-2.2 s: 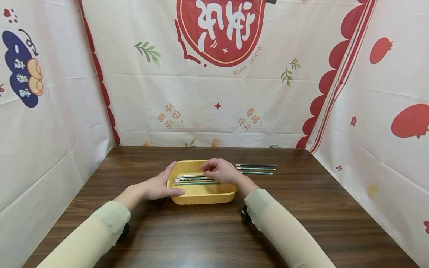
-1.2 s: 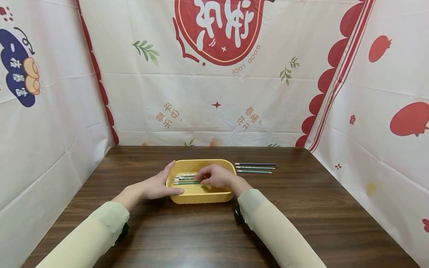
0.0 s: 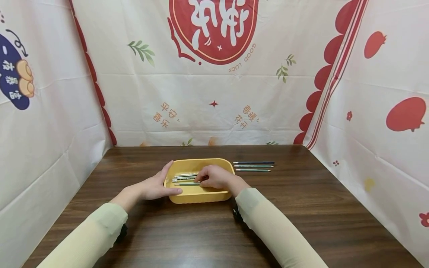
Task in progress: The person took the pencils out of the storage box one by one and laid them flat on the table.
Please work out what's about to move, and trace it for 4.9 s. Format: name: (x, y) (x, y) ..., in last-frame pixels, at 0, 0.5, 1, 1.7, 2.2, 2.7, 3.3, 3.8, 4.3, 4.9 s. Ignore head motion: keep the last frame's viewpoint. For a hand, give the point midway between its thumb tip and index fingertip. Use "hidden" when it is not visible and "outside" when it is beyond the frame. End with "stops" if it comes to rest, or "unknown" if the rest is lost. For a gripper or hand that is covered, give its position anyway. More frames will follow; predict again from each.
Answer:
green pencil: (196, 185) (196, 182) (194, 180) (206, 163) (227, 162) (246, 164) (256, 172) (257, 176) stops
right hand: (205, 185) (205, 182) (203, 177) (213, 164) (233, 162) (253, 164) (263, 172) stops

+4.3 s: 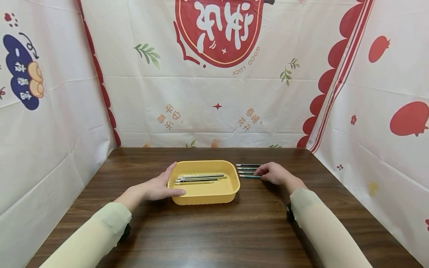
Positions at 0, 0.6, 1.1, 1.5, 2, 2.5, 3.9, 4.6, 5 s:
right hand: (265, 177) (264, 176) (254, 168) (241, 166) (224, 171) (211, 176) (206, 186) stops

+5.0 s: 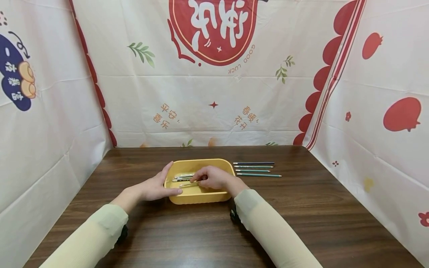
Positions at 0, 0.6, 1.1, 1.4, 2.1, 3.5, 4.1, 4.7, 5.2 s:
yellow pencil: (194, 184) (189, 179) (207, 166) (221, 163) (251, 167) (256, 179) stops
right hand: (202, 184) (200, 180) (212, 167) (226, 164) (255, 167) (261, 179) (260, 179) (258, 175) (244, 167)

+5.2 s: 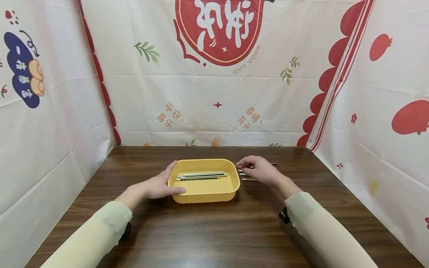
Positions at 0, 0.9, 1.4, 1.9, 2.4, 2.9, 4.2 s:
black patterned pencil: (198, 179) (198, 179) (198, 179) (196, 180) (197, 181) (198, 182) (203, 164)
right hand: (247, 168) (212, 172) (207, 174) (206, 180) (206, 182) (205, 181) (208, 165)

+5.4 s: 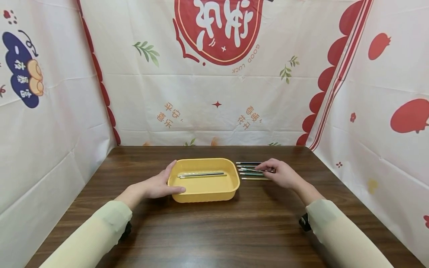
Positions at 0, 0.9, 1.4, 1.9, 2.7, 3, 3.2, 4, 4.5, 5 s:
black patterned pencil: (258, 170) (265, 185) stops
right hand: (266, 172) (268, 185) (267, 185) (266, 184) (258, 176) (248, 171) (239, 168) (209, 168) (207, 175) (208, 179)

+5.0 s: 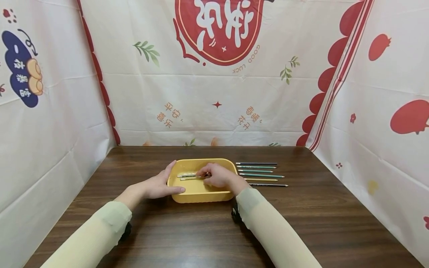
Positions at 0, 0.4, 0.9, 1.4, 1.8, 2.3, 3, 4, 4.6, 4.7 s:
pale yellow-green pencil: (199, 178) (200, 180) (200, 182) (200, 180) (199, 175) (206, 164) (247, 168) (264, 188) stops
right hand: (207, 180) (206, 181) (207, 181) (205, 179) (204, 176) (211, 165) (252, 168) (268, 188) stops

